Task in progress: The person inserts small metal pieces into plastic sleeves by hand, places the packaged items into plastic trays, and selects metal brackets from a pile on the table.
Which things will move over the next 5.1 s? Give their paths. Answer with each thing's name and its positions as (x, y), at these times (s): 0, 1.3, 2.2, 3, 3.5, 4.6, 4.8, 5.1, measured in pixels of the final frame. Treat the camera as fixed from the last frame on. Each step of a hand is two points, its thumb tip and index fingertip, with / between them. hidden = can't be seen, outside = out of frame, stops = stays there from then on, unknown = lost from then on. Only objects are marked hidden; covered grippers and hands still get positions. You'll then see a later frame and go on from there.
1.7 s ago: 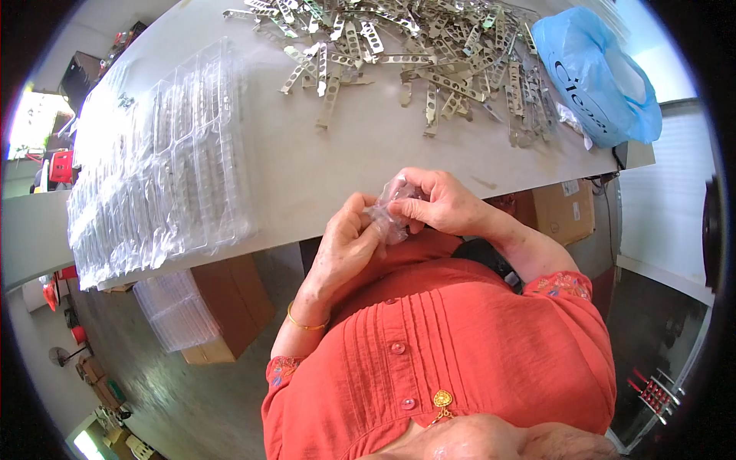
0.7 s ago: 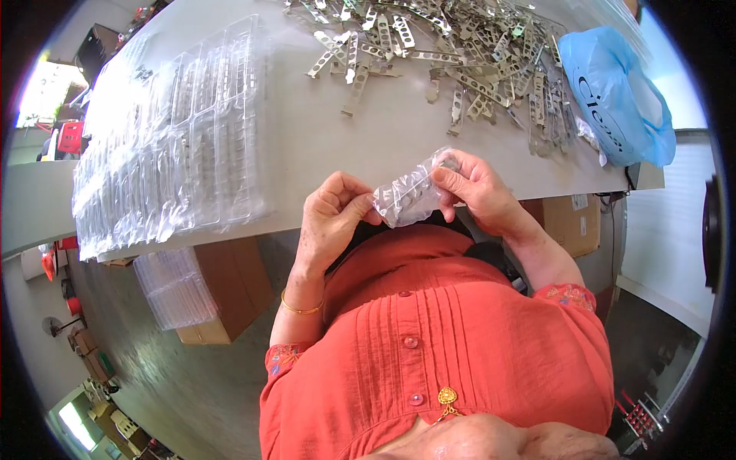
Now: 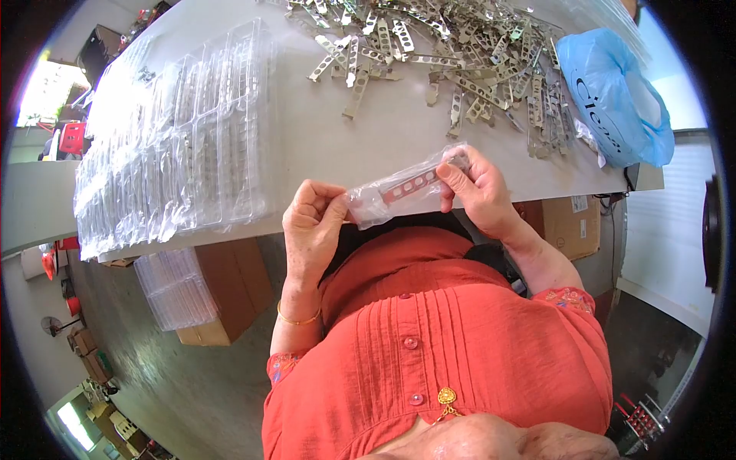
clear plastic sleeve: (400, 190) (402, 185) (416, 176) (390, 166) (419, 182) (142, 90) (158, 67) (186, 63)
perforated metal bracket: (411, 185) (407, 181) (425, 175) (405, 165) (432, 184) (142, 86) (157, 65) (185, 61)
left hand: (345, 198)/(346, 195) (382, 200)/(380, 190) (369, 192)/(380, 191) (350, 180)/(346, 172) (406, 199)/(410, 169) (140, 108)/(146, 110) (153, 82)/(155, 86) (178, 79)/(183, 82)
right hand: (444, 168)/(443, 172) (434, 167)/(435, 167) (446, 173)/(442, 161) (438, 172)/(442, 166) (436, 183)/(434, 177) (446, 166)/(441, 139) (448, 168)/(442, 143) (448, 167)/(442, 146)

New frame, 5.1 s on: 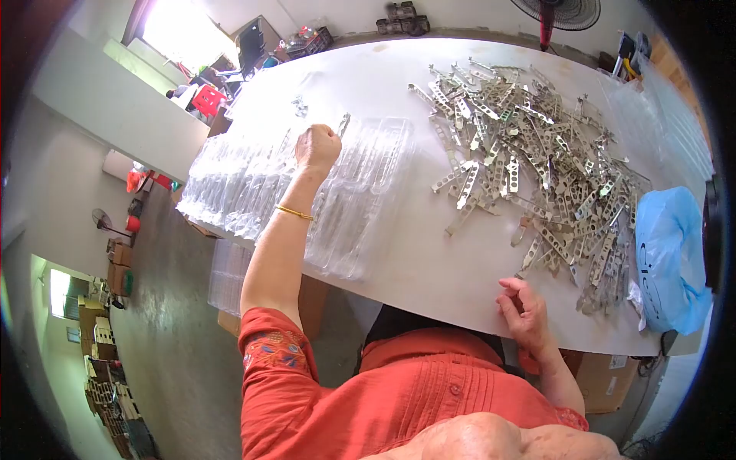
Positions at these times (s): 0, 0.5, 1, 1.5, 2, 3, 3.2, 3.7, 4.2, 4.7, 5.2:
left hand: (333, 137)/(335, 141) (340, 142)/(341, 141) (418, 152)/(398, 157) outside/(471, 378) outside/(435, 421) (474, 292)/(456, 301) (473, 296)/(449, 303) stops
right hand: (504, 300)/(506, 282) (505, 300)/(506, 285) (504, 299)/(504, 285) (504, 300)/(503, 287) (492, 312)/(501, 289) (501, 297)/(500, 290) (502, 294)/(500, 289) (500, 289)/(499, 286) (495, 287)/(494, 281) (529, 243)/(529, 239) (570, 155)/(577, 145)

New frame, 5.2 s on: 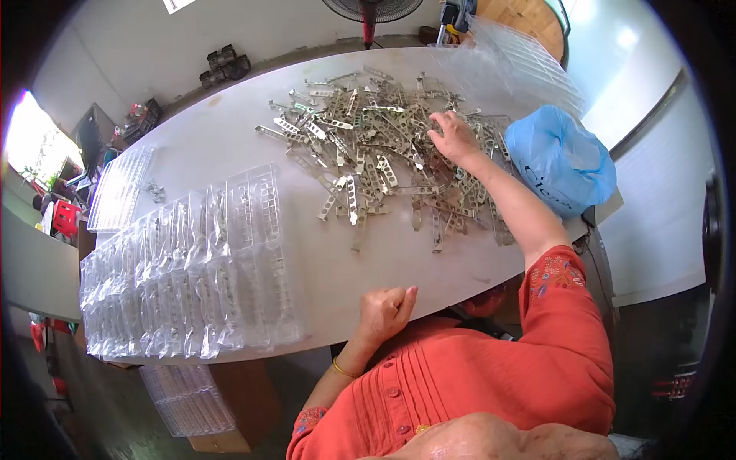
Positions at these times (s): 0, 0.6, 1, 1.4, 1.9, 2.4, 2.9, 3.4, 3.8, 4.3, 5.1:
perforated metal bracket: hidden (429, 144) (426, 220) (395, 262) (397, 272) (396, 277) (396, 278) (395, 277) (395, 276) (393, 274) (394, 282)
left hand: (416, 289)/(398, 308) (416, 290)/(399, 309) (400, 278)/(390, 295) (385, 271)/(395, 269) (396, 277)/(400, 281) (394, 281)/(396, 286) (393, 282)/(395, 285) (393, 284)/(395, 286) (390, 280)/(393, 284) (387, 280)/(388, 279) (392, 276)/(392, 278)
right hand: (432, 131)/(435, 120) (442, 151)/(441, 150) (448, 225)/(443, 222) (426, 286)/(420, 280) (425, 314)/(415, 308) (419, 321)/(409, 318) (417, 325)/(406, 323) (417, 326)/(406, 323) (411, 317)/(406, 312) (418, 300)/(419, 292) (438, 209)/(441, 203)

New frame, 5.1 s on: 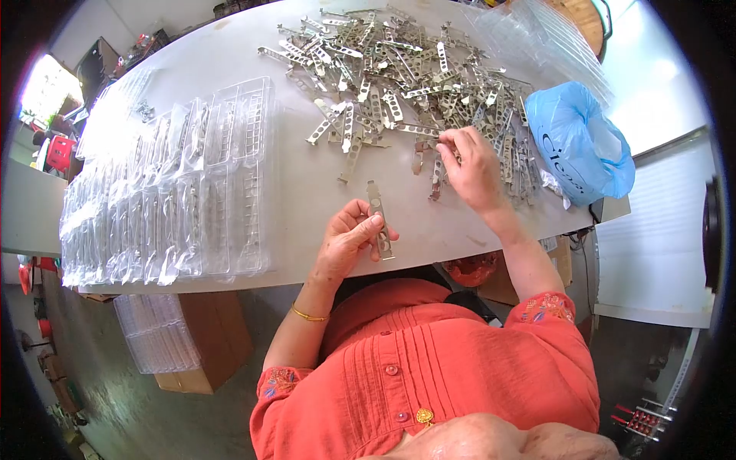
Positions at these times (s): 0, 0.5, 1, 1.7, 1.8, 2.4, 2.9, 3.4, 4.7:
perforated metal bracket: (419, 130) (430, 121) (400, 191) (387, 216) (386, 217) (396, 212) (401, 209) (406, 204) (396, 213)
left hand: (378, 214)/(378, 217) (375, 212)/(377, 215) (364, 208)/(368, 212) (372, 216)/(374, 215) stops
right hand: (443, 150)/(448, 143) (455, 127)/(461, 126) (424, 212)/(418, 219) (395, 234)/(397, 235) (393, 236)/(396, 237) (405, 227)/(409, 230) (410, 219)/(411, 226) (417, 216)/(416, 222) (405, 226)/(408, 231)

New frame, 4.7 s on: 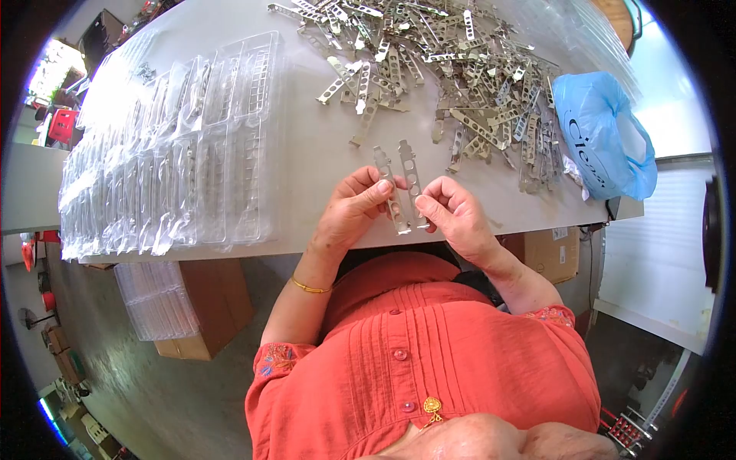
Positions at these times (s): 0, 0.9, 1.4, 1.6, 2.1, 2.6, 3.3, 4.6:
perforated metal bracket: (391, 192) (407, 193) stops
perforated metal bracket: (413, 184) (410, 192) (436, 183) (431, 186) (422, 186) (420, 186) (420, 187) hidden
left hand: (385, 183)/(386, 185) (406, 195)/(410, 195) (413, 189)/(404, 164) (413, 187)/(404, 166) (408, 186)/(401, 164) (408, 183)/(400, 162) (408, 186)/(400, 163) (407, 189)/(399, 164)
right hand: (421, 199)/(424, 205) (415, 212)/(421, 202) (437, 190)/(445, 193) (434, 194)/(441, 197) (425, 192)/(433, 197) stops

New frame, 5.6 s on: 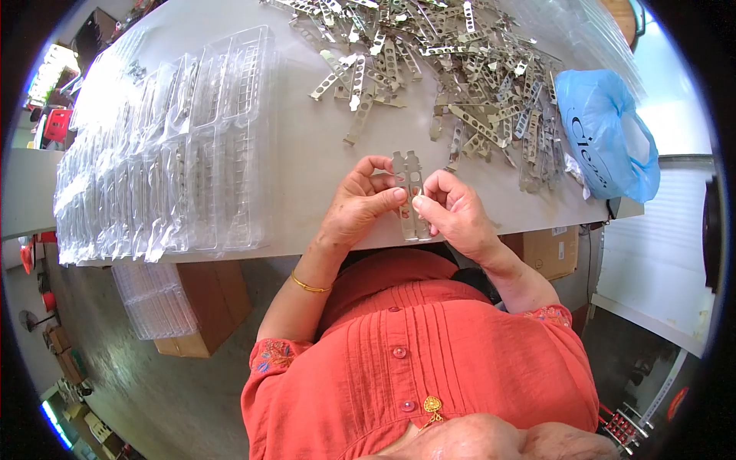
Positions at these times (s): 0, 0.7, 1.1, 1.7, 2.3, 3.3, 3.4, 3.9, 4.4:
perforated metal bracket: (416, 193) (416, 194) (416, 194) (420, 168) (426, 153) (404, 186) (401, 186) (409, 202) (411, 206)
left hand: (402, 192)/(395, 164) (402, 193)/(397, 166) (402, 193)/(396, 166) (411, 205)/(406, 178) (405, 193)/(410, 193) (405, 195)/(401, 188) (402, 195)/(399, 188) (402, 204)/(393, 200) (406, 209)/(399, 202)
right hand: (418, 200)/(428, 204) (418, 201)/(429, 205) (417, 201)/(428, 206) (423, 171)/(430, 175) (429, 158)/(432, 160) (417, 200)/(424, 201) (415, 204)/(424, 200) (415, 211)/(428, 190) (416, 206)/(410, 155)

